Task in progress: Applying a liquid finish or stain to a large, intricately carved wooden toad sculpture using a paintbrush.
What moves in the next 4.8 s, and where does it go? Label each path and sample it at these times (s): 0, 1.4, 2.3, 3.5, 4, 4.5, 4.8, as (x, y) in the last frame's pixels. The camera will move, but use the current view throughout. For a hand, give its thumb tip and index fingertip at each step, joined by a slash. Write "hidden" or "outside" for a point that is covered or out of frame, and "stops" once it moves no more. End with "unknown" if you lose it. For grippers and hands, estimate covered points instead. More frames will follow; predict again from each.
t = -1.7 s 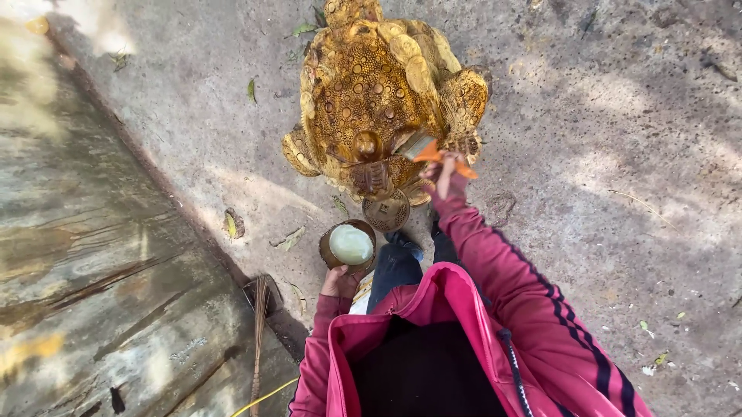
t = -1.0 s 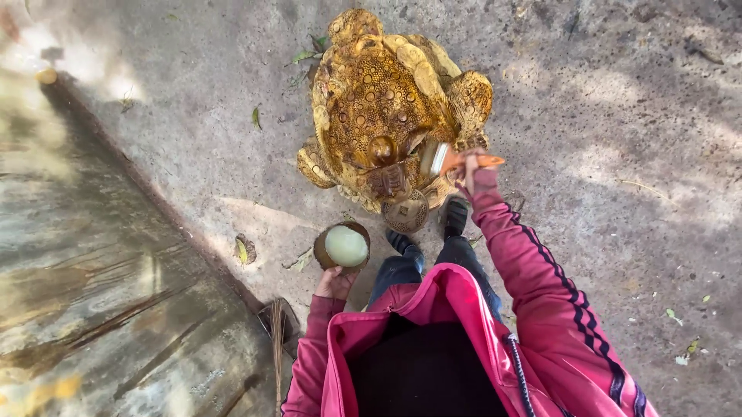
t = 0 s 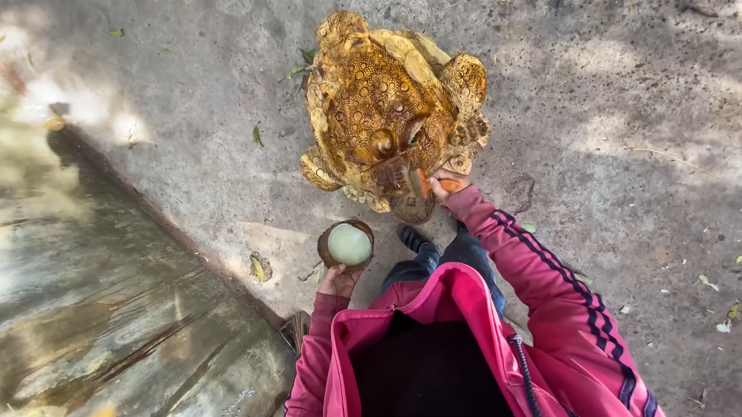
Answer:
orange-handled paintbrush: (429, 184) (435, 124) (349, 258) (334, 196) (342, 191) (335, 188) (346, 185)
coconut shell bowl of finish: (345, 246) (334, 258) (362, 240) (252, 250) (248, 250) stops
left hand: (343, 264)/(345, 246) (332, 276)/(335, 258) (364, 257)/(353, 237) (249, 265)/(250, 251) (244, 264)/(244, 249) stops
right hand: (438, 170)/(435, 176) (438, 115)/(438, 122) (345, 259)/(351, 264) (340, 201)/(339, 195) (337, 195)/(337, 187) (332, 192)/(331, 185) (341, 191)/(340, 185)

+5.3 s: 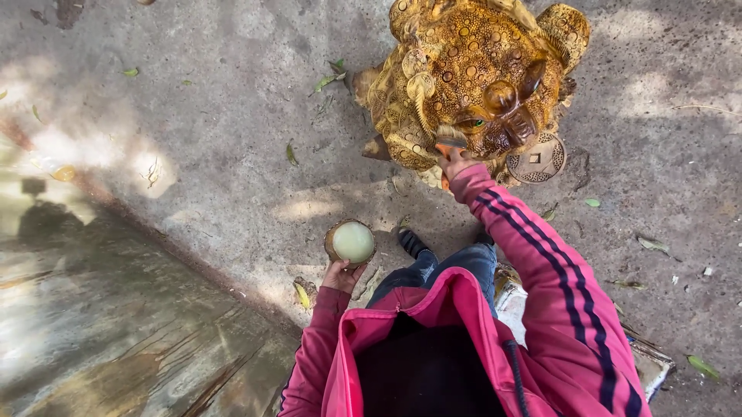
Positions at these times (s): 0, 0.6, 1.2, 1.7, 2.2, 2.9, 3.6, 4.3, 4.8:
orange-handled paintbrush: (449, 152) (453, 134) (448, 166) (504, 175) (533, 159) (543, 158) (592, 126) (572, 131) (519, 201)
coconut shell bowl of finish: (350, 243) (345, 255) (351, 248) (351, 245) (354, 244) (390, 235) (439, 234) (463, 228) (470, 218)
left hand: (350, 262)/(346, 245) (345, 272)/(342, 255) (350, 265)/(346, 247) (349, 263)/(348, 247) (352, 262)/(352, 248) (389, 254)/(390, 243) (440, 253)/(440, 244) (466, 249)/(464, 241) (478, 233)/(447, 223)
right hand: (451, 178)/(443, 168) (431, 153)/(432, 148) (455, 168)/(455, 172) (489, 191)/(487, 187) (527, 159)/(520, 158) (537, 161)/(530, 163) (571, 130)/(554, 133) (575, 129)/(568, 135) (509, 194)/(504, 189)

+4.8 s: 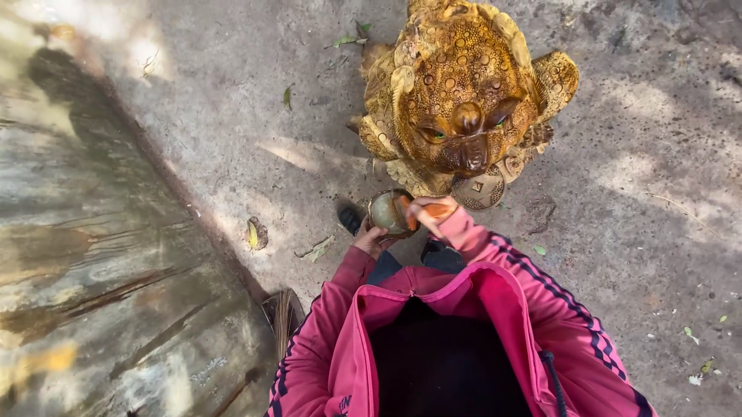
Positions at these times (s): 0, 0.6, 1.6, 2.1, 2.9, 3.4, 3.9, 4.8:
orange-handled paintbrush: (419, 210) (306, 167) (386, 66) (385, 103) (383, 83) (395, 47) (415, 33) (405, 0)
coconut shell bowl of finish: (393, 213) (330, 178) (261, 67) outside outside outside outside outside
left hand: (391, 229)/(375, 211) (320, 196)/(317, 175) (254, 76)/(262, 67) outside outside outside outside outside
right hand: (412, 200)/(411, 195) (303, 165)/(304, 174) (378, 61)/(377, 63) (381, 94)/(384, 95) (380, 74)/(383, 79) (396, 31)/(388, 26) (422, 18)/(416, 20) outside

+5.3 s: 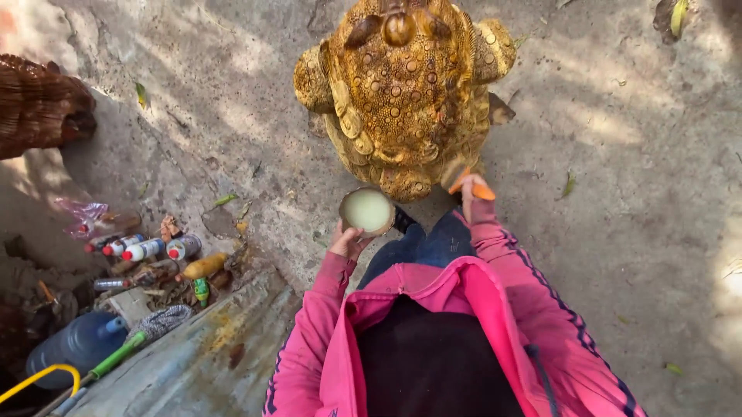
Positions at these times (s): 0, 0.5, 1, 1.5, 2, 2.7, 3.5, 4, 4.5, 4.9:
orange-handled paintbrush: (465, 182) (429, 198) (511, 137) (477, 116) (493, 102) (480, 120) (473, 128) (505, 108) (525, 182) (503, 171)
coconut shell bowl of finish: (366, 212) (416, 200) (430, 191) (423, 220) (441, 231) (506, 278) (528, 236) (519, 195) (508, 185) (498, 192)
left hand: (364, 228)/(352, 207) (412, 215)/(396, 191) (429, 209)/(414, 192) (432, 236)/(418, 224) (451, 246)/(436, 237) (522, 289)/(496, 286) (545, 244)/(522, 245) (534, 202)/(513, 211) (525, 190)/(497, 203) (513, 198)/(488, 207)
right hand: (464, 176)/(456, 183) (423, 199)/(421, 201) (515, 134)/(502, 141) (476, 120)/(473, 123) (479, 117)/(479, 116) (490, 135)/(478, 129) (474, 139)/(476, 141) (511, 119)/(504, 121) (526, 190)/(526, 195) (508, 170)/(506, 174)

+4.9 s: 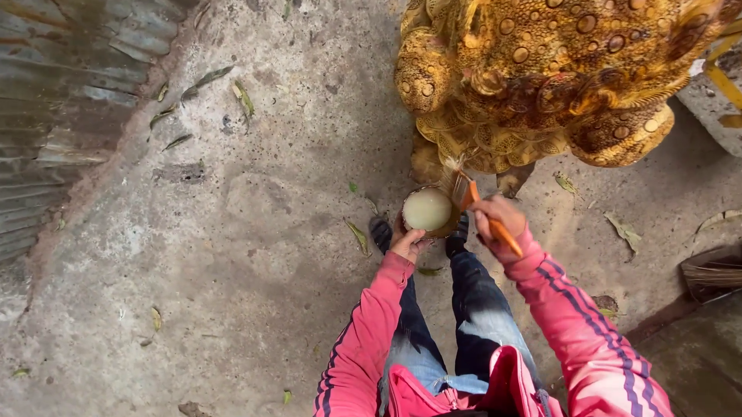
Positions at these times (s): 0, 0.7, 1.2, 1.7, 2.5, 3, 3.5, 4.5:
orange-handled paintbrush: (477, 205) (525, 172) (487, 168) (506, 173) (471, 210) (447, 231) (460, 221) (516, 181)
coconut shell bowl of finish: (429, 212) (405, 231) (396, 226) (412, 221) (429, 210) (439, 208) (443, 205) (449, 225)
left hand: (427, 229)/(405, 207) (400, 245)/(388, 224) (393, 242)/(380, 220) (408, 237)/(401, 222) (419, 218)/(420, 203) (432, 218)/(423, 199) (434, 216)/(426, 198) (437, 230)/(439, 222)
right hand: (479, 211)/(472, 210) (519, 178)/(519, 171) (484, 180)/(484, 176) (500, 171)/(495, 183) (469, 209)/(468, 206) (441, 232)/(443, 234) (455, 214)/(454, 218) (502, 181)/(503, 178)

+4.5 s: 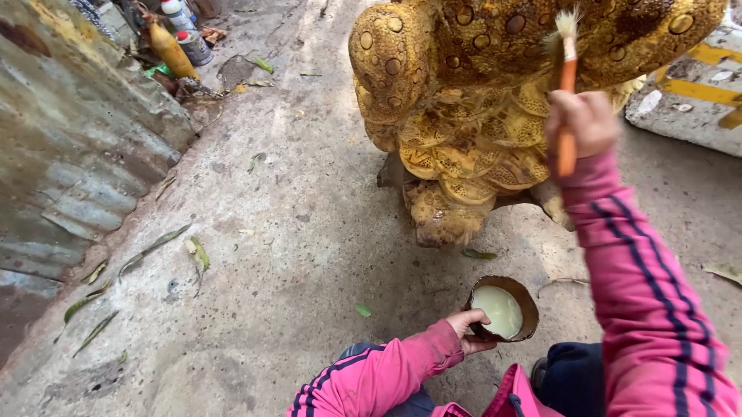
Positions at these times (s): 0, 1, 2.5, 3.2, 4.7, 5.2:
orange-handled paintbrush: (568, 87) (507, 120) (524, 274) (685, 106) (616, 68) (543, 116)
coconut shell bowl of finish: (502, 309) (496, 305) (493, 288) (494, 292) (501, 300) (497, 302)
left hand: (488, 321)/(484, 315) (484, 314)/(476, 302) (487, 303)/(467, 288) (482, 305)/(472, 290) (488, 311)/(476, 294) (485, 312)/(472, 294)
right hand: (546, 104)/(545, 102) (501, 131)/(506, 144) (517, 272)/(514, 281) (678, 118)/(655, 121) (600, 75)/(582, 79) (558, 140)/(538, 120)

